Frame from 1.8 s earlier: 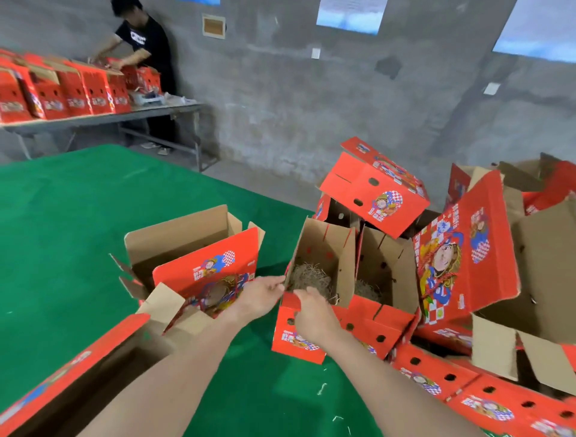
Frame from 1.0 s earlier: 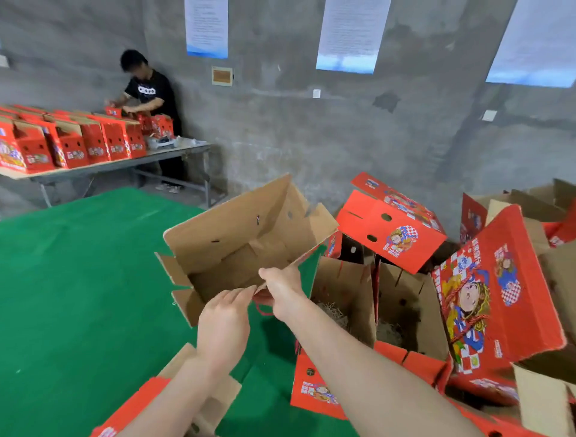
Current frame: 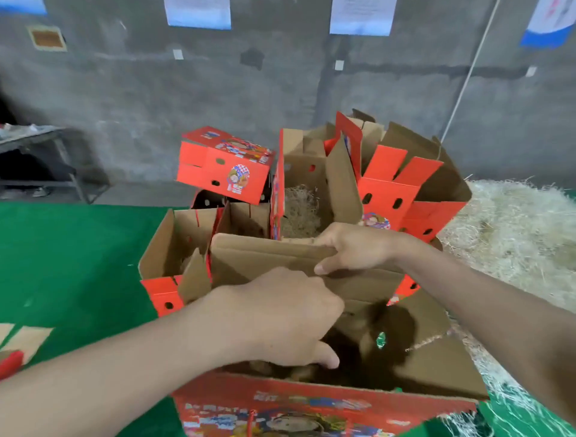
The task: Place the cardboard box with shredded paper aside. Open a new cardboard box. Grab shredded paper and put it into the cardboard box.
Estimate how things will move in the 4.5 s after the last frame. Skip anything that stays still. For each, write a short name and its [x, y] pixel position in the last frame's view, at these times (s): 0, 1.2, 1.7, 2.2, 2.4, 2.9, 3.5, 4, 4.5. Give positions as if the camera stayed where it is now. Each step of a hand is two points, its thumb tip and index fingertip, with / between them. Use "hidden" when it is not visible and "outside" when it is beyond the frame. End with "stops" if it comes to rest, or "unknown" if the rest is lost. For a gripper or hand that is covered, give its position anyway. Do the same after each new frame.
red cardboard fruit box: [324, 351] [523, 341] [523, 341] [523, 341] [523, 341] [523, 341] [523, 341] [523, 341] hidden
bunch of shredded paper: hidden hidden [485, 326] [516, 285] [512, 275] [518, 256] [560, 223] [522, 289] outside
left hand: [345, 360]/[332, 320] [497, 320]/[487, 302] [499, 300]/[485, 284] [557, 260]/[518, 273] [513, 257]/[507, 261] [513, 235]/[482, 235] [546, 196]/[494, 201] [525, 246]/[492, 255] [528, 292]/[508, 275]
right hand: [316, 271]/[310, 272] [501, 310]/[491, 290] [510, 369]/[483, 309] [532, 287]/[518, 252] [570, 266]/[559, 248] [563, 255]/[555, 245] outside [567, 311]/[554, 281] outside

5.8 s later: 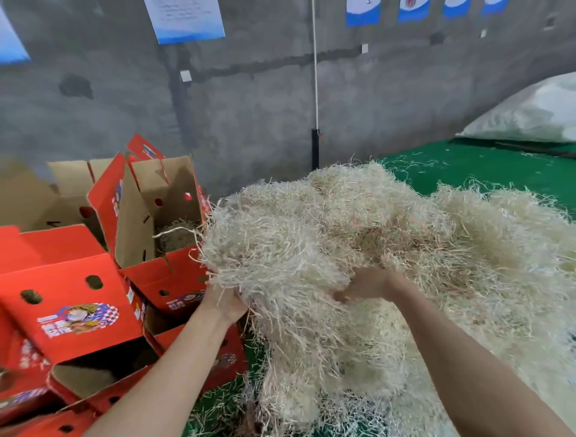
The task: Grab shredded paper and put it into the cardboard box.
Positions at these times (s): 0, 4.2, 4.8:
bunch of shredded paper: [270, 266] [245, 218] [291, 270]
left hand: [250, 263]/[251, 273] [219, 246]/[214, 248] [296, 294]/[279, 290]
right hand: [329, 289]/[341, 290] [291, 284]/[289, 226] [305, 258]/[300, 247]

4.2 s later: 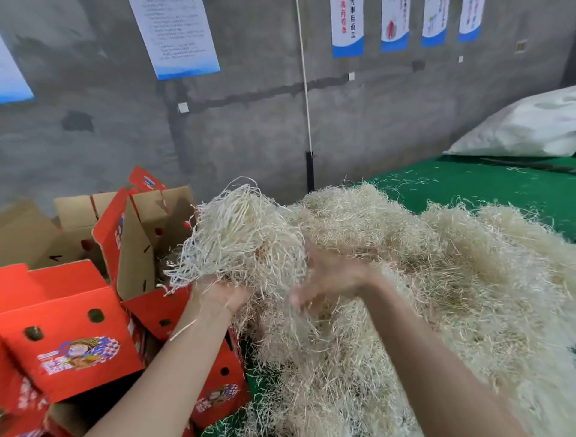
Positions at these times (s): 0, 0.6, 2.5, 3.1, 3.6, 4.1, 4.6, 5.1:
bunch of shredded paper: [243, 245] [290, 294] outside outside outside outside outside outside
left hand: [219, 274]/[214, 276] [295, 318]/[278, 315] outside outside outside outside outside outside
right hand: [289, 309]/[285, 252] [302, 282]/[297, 271] outside outside outside outside outside outside

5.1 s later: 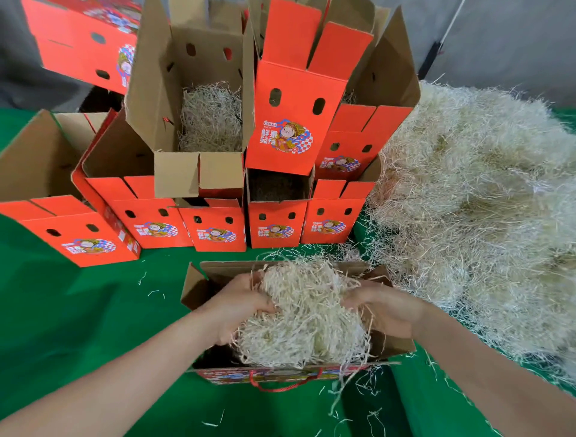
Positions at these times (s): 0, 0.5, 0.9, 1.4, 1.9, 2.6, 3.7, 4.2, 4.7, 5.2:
bunch of shredded paper: [302, 315] [296, 316] [299, 325] [295, 317] [289, 315] [295, 315] [294, 315] [294, 319] [291, 317] [294, 321]
left hand: [281, 311]/[279, 291] [264, 311]/[252, 287] [294, 306]/[282, 290] [292, 301]/[279, 292] [263, 287]/[247, 289] [253, 318]/[256, 307] [279, 299]/[258, 280] [262, 296]/[239, 268] [276, 292]/[274, 285] [285, 305]/[276, 283]
right hand: [340, 309]/[327, 295] [332, 294]/[349, 269] [301, 304]/[326, 275] [322, 314]/[328, 287] [308, 303]/[322, 281] [312, 313]/[323, 301] [331, 321]/[343, 277] [321, 304]/[339, 278] [308, 298]/[325, 282] [305, 294]/[329, 273]

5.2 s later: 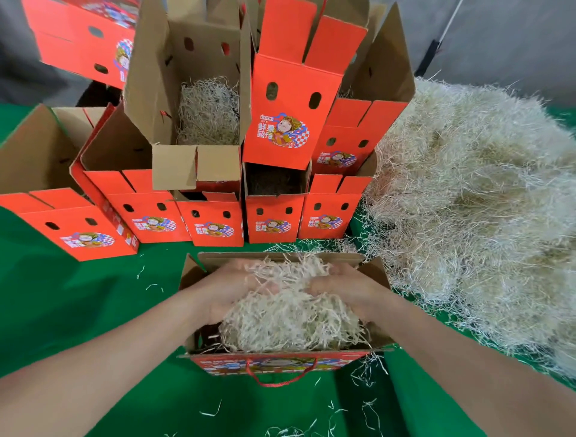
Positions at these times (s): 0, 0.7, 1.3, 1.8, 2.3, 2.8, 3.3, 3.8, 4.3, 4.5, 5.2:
bunch of shredded paper: [290, 311] [280, 312] [281, 306] [284, 314] [281, 328] [280, 323] [268, 329] [273, 333] [276, 329] [271, 327] [270, 330]
left hand: [281, 295]/[272, 275] [306, 306]/[278, 278] [258, 294]/[246, 278] [258, 315]/[256, 301] [265, 304]/[264, 304] [236, 325]/[237, 331] [227, 313]/[228, 319] [217, 335]/[227, 327] [229, 316]/[228, 316] [224, 319]/[223, 311] [238, 329]/[238, 327]
right hand: [300, 285]/[324, 266] [292, 269]/[293, 267] [344, 299]/[333, 291] [315, 312]/[318, 294] [302, 313]/[302, 311] [313, 316]/[303, 313] [272, 323]/[256, 315] [303, 352]/[296, 342] [309, 349]/[296, 335] [306, 350]/[303, 346] [287, 325]/[276, 318]

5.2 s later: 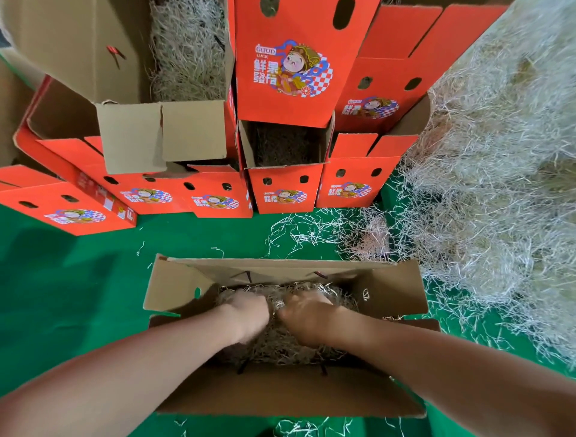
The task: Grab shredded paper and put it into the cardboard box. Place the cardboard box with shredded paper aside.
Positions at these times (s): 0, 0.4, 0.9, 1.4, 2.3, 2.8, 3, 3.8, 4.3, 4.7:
red cardboard fruit box: [288, 335] [288, 335] [288, 335] [288, 335] [300, 355] [207, 336] [193, 338] outside outside outside
bunch of shredded paper: [281, 326] [287, 328] [290, 325] [285, 326] [316, 375] [316, 375] hidden hidden hidden hidden
left hand: [244, 322]/[245, 317] [254, 316]/[260, 321] [239, 334]/[261, 312] [238, 328]/[248, 328] [271, 419]/[284, 392] [144, 329]/[151, 315] [136, 308]/[128, 312] outside outside outside
right hand: [300, 322]/[288, 311] [321, 322]/[302, 311] [340, 349]/[339, 344] [325, 323]/[319, 317] [338, 255]/[339, 254] [245, 334]/[232, 263] [239, 322]/[230, 278] [25, 224]/[40, 199] outside outside

